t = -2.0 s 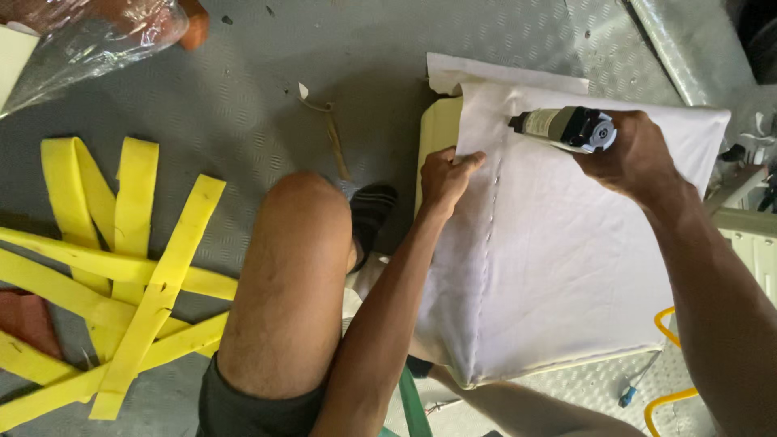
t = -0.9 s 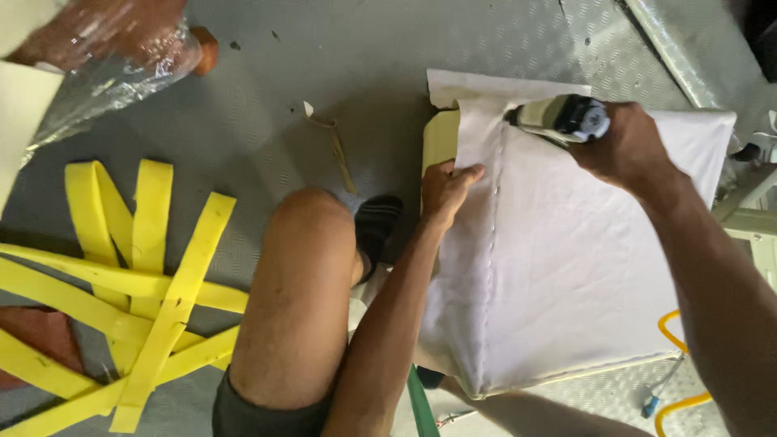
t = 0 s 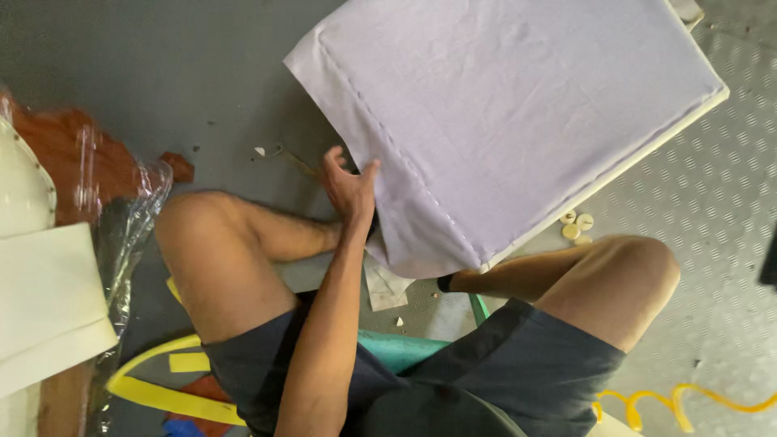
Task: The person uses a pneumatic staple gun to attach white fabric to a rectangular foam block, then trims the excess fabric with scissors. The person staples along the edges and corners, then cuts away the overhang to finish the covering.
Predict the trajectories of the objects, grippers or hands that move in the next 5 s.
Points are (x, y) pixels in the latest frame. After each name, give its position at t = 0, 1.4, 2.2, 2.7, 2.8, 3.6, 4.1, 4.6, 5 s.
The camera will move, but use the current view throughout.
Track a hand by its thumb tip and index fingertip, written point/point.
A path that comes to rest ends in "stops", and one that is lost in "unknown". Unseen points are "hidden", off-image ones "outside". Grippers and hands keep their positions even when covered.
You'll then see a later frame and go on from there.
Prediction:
red-handled scissors: hidden (546, 324) (611, 323) (673, 322) (759, 345) (643, 262) (539, 277) (534, 312) (520, 303)
foam block covered in white fabric: (504, 109) (419, 104) (490, 137) (548, 164) (534, 172) (519, 193) (504, 179) (519, 174) (519, 174)
left hand: (374, 162)/(349, 154) (299, 123)/(279, 135) (394, 268)/(361, 226) (448, 260)/(431, 245) (447, 248)/(436, 236) (462, 259)/(477, 231) (461, 253)/(452, 240) (461, 247)/(456, 241) (450, 259)/(457, 241)
right hand: (696, 225)/(718, 228) (580, 343)/(610, 360) (534, 337)/(549, 329) (653, 331)/(682, 311) (734, 353)/(775, 333) (617, 328)/(639, 271) (544, 333)/(539, 291) (566, 357)/(538, 325) (546, 344)/(522, 318)

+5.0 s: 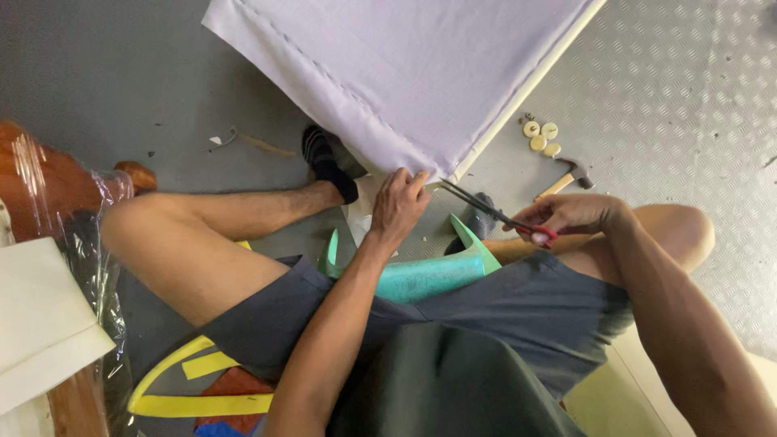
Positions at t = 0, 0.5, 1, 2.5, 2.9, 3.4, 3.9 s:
red-handled scissors: (500, 216) (488, 210) (482, 206) (459, 190) (450, 180) (441, 175) (428, 165)
left hand: (423, 191)/(425, 172) (423, 191)/(428, 178) (421, 191)/(426, 178) (412, 196)/(418, 183) (409, 199)/(414, 186) (400, 200)/(404, 186) (389, 199)/(395, 186)
right hand: (533, 245)/(507, 232) (519, 232)/(486, 229) (512, 227)/(483, 228) (484, 208)/(459, 209) (477, 201)/(453, 200) (463, 192)/(444, 189) (449, 184)/(431, 183)

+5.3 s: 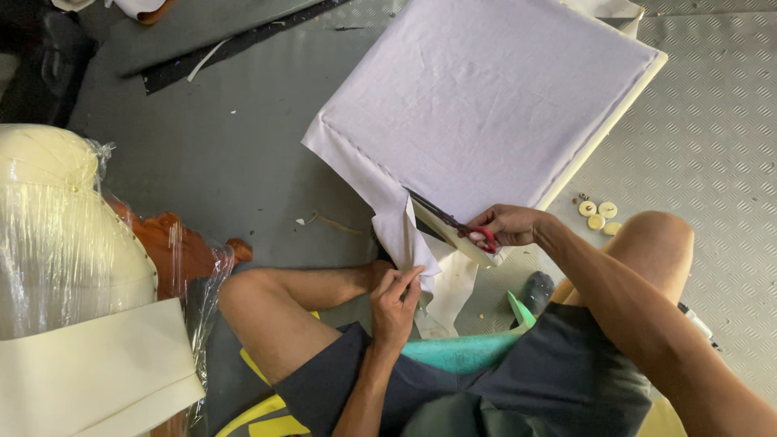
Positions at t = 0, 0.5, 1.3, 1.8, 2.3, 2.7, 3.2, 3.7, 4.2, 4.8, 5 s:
red-handled scissors: (454, 223) (451, 222) (447, 223) (443, 220) (437, 211) (425, 205) (408, 191) (392, 179) (384, 171) (375, 161) (376, 161)
large white fabric offcut: (413, 255) (407, 252) (409, 251) (408, 260) (397, 254) (389, 249) (371, 245) (351, 239) (342, 233) (322, 237) (314, 237)
left hand: (418, 279)/(420, 265) (414, 282)/(416, 267) (398, 239)/(373, 229) (392, 245)/(386, 240) (392, 244)/(386, 247) (387, 249)/(382, 255) (374, 252)/(372, 257) (363, 257)/(361, 258) (356, 266)/(354, 262) (344, 274)/(343, 272) (338, 276)/(336, 275)
right hand: (471, 237)/(459, 237) (466, 238)/(457, 239) (456, 236)/(445, 237) (459, 233)/(446, 233) (451, 223)/(440, 224) (437, 215)/(430, 218) (419, 203)/(413, 206) (403, 187)/(397, 192) (395, 180)/(389, 184) (387, 170)/(381, 175) (389, 172)/(383, 178)

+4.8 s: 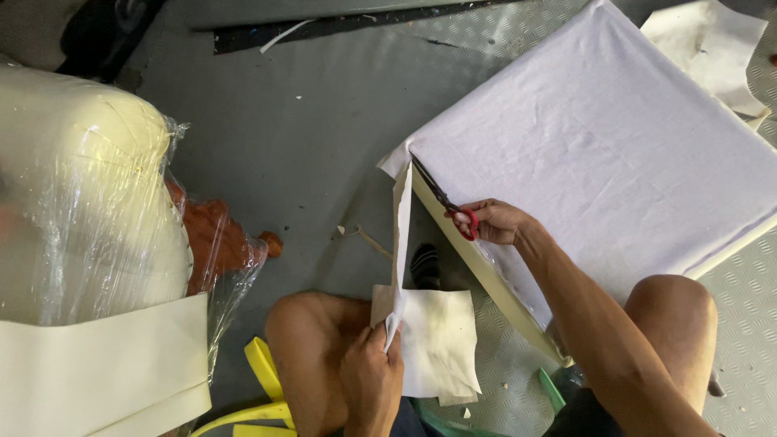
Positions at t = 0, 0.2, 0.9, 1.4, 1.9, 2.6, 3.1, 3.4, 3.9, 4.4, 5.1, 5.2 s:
red-handled scissors: (446, 200) (447, 201) (523, 196) (480, 215) (445, 205) (447, 204) (448, 207) (448, 207) (448, 203) (447, 201) (425, 176) (420, 167)
large white fabric offcut: (422, 325) (411, 324) (378, 289) (385, 219) stops
left hand: (396, 327)/(393, 322) (390, 329)/(385, 324) (317, 248)/(302, 237) (416, 178)/(393, 136) (402, 161)/(399, 150) (419, 174)/(387, 159) (408, 164)/(407, 156) (403, 160)/(406, 155) (401, 156)/(402, 151) (402, 157)/(402, 152) (395, 161)/(396, 157) (392, 158)/(392, 153)
right hand: (457, 214)/(447, 216) (459, 217)/(448, 219) (543, 231)/(530, 219) (497, 247)/(484, 238) (459, 222)/(448, 224) (462, 228)/(450, 224) (466, 222)/(451, 224) (468, 224)/(451, 222) (470, 217)/(452, 222) (468, 213)/(451, 219) (438, 184)/(431, 193) (432, 174)/(427, 184)

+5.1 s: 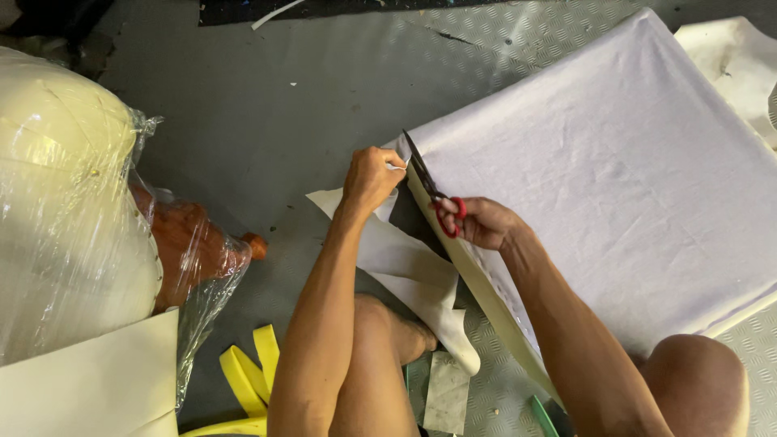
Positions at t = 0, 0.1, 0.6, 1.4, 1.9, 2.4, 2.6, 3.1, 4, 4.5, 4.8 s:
red-handled scissors: (432, 191) (428, 180) (407, 136) (391, 131) (378, 129) (350, 122) (343, 110) (521, 229) (765, 262) (746, 270) (733, 274)
foam block covered in white fabric: (605, 197) (605, 197) (605, 197) (605, 197) (605, 197) (605, 197) (605, 197) (605, 197) (600, 219) (580, 231) (622, 253)
narrow white fabric strip: (395, 164) (392, 159) (377, 149) (371, 180) (382, 191) (393, 211) (400, 209) (344, 185) (366, 193) stops
left hand: (400, 171)/(401, 167) (397, 168)/(397, 163) (383, 182)/(381, 175) (375, 245)/(377, 237) (400, 279)/(408, 273) (415, 315)/(423, 313) (388, 288)/(386, 280) (403, 213)/(399, 193) (560, 325)/(561, 301) (536, 284)/(547, 261) (557, 353)/(557, 336)
right hand: (446, 200)/(436, 210) (440, 189)/(433, 199) (415, 143)/(413, 155) (397, 143)/(399, 149) (384, 142)/(381, 143) (361, 138)/(353, 133) (352, 136)/(348, 133) (531, 276)/(522, 251) outside unknown

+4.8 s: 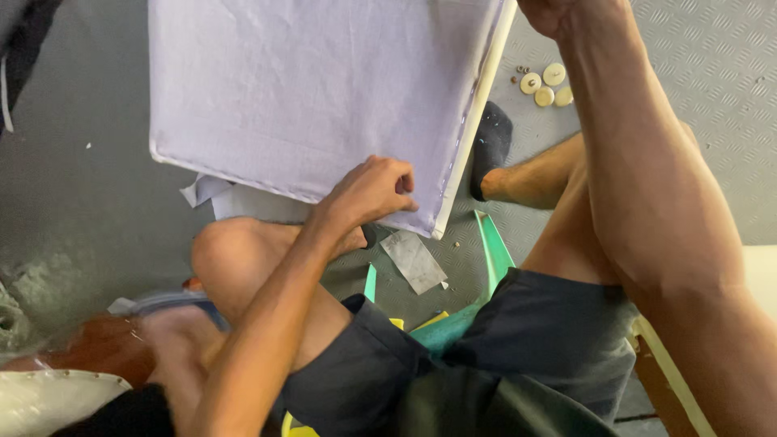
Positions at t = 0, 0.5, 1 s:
red-handled scissors: (450, 6) (434, 36) outside
foam block covered in white fabric: (322, 97) (331, 96) (376, 45)
left hand: (407, 195)/(401, 181) (424, 216)/(420, 223) (444, 175)/(448, 186)

